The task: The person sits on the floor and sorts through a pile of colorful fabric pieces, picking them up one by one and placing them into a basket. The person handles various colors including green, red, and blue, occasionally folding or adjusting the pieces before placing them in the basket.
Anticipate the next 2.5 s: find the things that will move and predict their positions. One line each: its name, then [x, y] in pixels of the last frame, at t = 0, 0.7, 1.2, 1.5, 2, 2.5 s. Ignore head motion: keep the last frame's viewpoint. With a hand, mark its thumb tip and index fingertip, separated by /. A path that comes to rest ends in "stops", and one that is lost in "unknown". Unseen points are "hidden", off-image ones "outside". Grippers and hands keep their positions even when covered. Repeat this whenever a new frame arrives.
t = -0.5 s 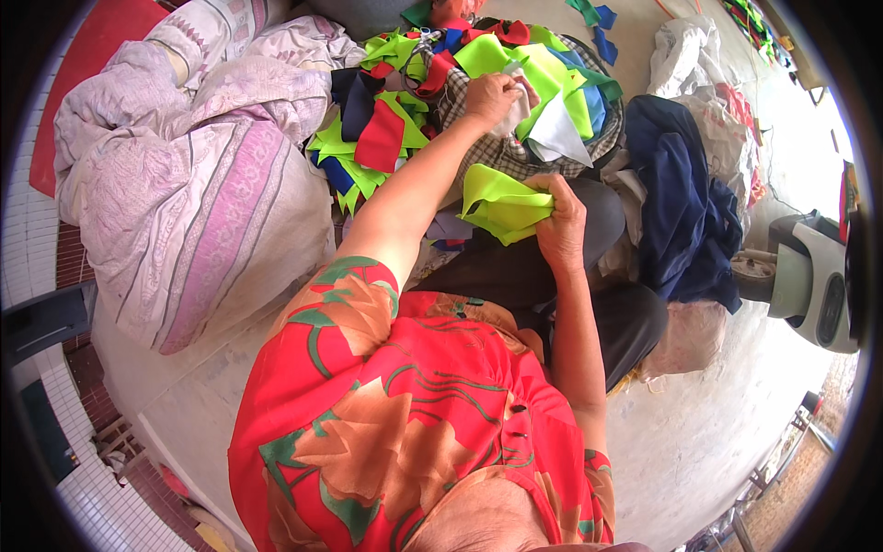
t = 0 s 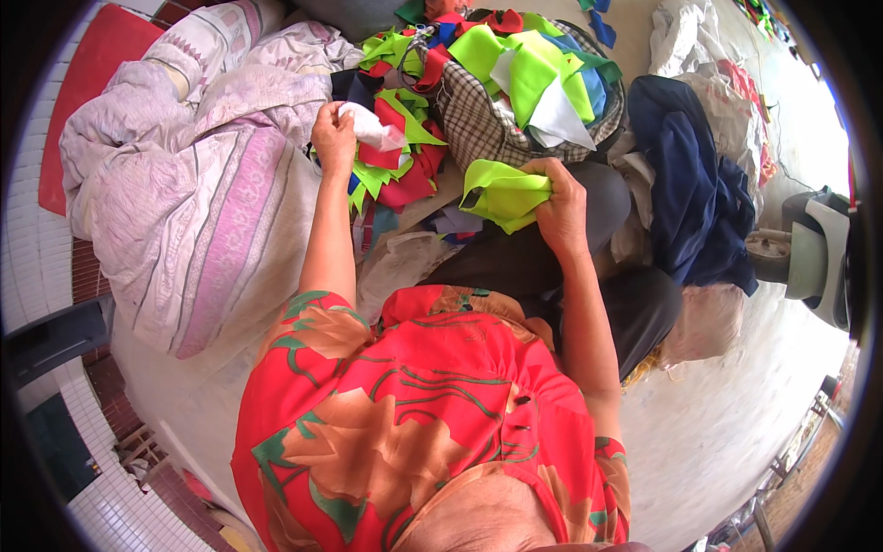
neon green and white fabric pieces: [533, 76] [533, 76] [542, 61] [536, 59] [532, 64] [415, 105]
left hand: [352, 112]/[346, 104] [543, 121]/[528, 111] [528, 84]/[518, 69] [523, 75]/[507, 61] [500, 71]/[493, 62] [370, 71]/[381, 54]

